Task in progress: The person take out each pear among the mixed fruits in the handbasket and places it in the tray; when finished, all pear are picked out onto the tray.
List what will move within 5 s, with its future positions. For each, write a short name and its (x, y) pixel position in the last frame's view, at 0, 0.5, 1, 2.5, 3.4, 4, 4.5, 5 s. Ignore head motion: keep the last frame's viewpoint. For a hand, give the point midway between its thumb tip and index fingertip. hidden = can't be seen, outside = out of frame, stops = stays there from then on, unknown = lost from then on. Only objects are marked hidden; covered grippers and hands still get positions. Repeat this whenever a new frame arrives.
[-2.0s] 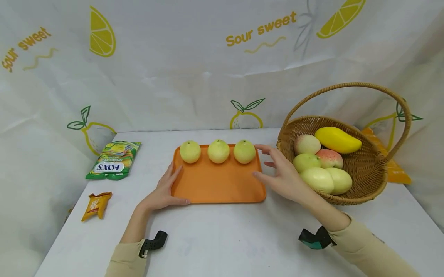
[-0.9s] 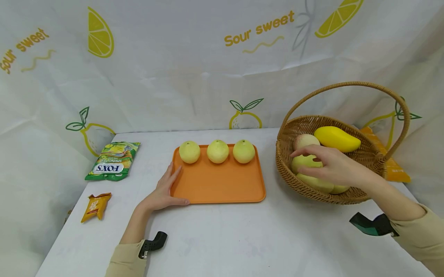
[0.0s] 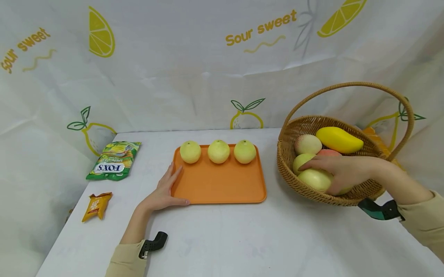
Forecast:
pale yellow-green pear: (315, 181) (314, 182) (313, 176) (296, 151) (262, 167) (247, 178) (235, 182) (222, 182)
right hand: (318, 184) (317, 184) (316, 178) (299, 150) (267, 165) (250, 176) (237, 182) (224, 183)

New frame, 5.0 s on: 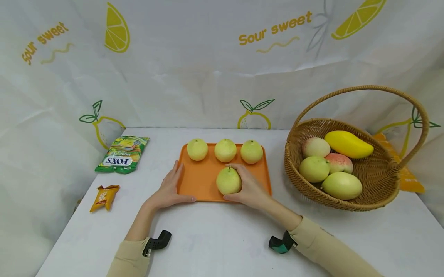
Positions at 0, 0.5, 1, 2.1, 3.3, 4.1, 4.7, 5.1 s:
pale yellow-green pear: (228, 181) (218, 181) (208, 181) (191, 179) stops
right hand: (230, 182) (220, 181) (210, 181) (195, 180) (198, 177) (217, 182) (231, 185) (240, 186)

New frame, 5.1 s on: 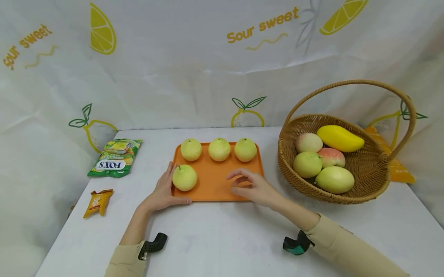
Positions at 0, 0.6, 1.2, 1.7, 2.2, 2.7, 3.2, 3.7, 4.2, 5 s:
pale yellow-green pear: (307, 164) (307, 164) (307, 164) (307, 164) (307, 164) (307, 164) (303, 163) (300, 164) (299, 163) (306, 154)
right hand: (234, 185) (252, 179) (280, 160) (295, 156) (303, 159) (313, 161) (307, 162) (297, 161) (300, 165) (306, 155)

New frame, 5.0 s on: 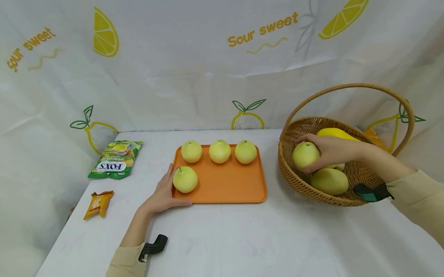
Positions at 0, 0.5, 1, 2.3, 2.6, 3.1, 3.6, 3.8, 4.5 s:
pale yellow-green pear: (306, 156) (310, 155) (303, 153) (258, 171) (249, 176) (241, 181) (231, 182) (226, 183) (219, 182)
right hand: (306, 157) (308, 156) (305, 148) (258, 168) (250, 173) (242, 178) (233, 181) (228, 181) (219, 180)

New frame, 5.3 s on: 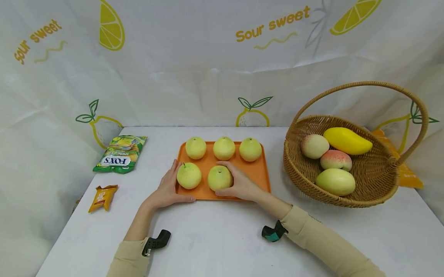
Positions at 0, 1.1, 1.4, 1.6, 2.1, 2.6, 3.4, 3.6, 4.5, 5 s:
right hand: (221, 178) (229, 177) (237, 176) (243, 176) (258, 176) (280, 166) (308, 164) (316, 166) (334, 177) (336, 185)

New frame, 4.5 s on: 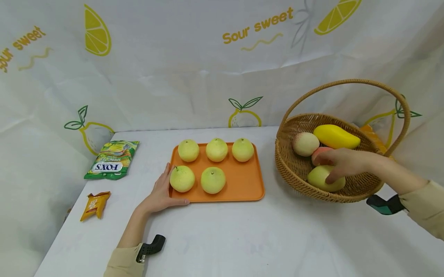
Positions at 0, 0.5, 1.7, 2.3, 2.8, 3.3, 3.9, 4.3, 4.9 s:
pale yellow-green pear: (325, 178) (324, 178) (318, 173) (310, 165) (301, 155) (287, 153) (272, 158) (258, 166) (248, 177)
right hand: (325, 173) (327, 181) (323, 174) (315, 163) (310, 150) (296, 149) (278, 155) (266, 166) (255, 176)

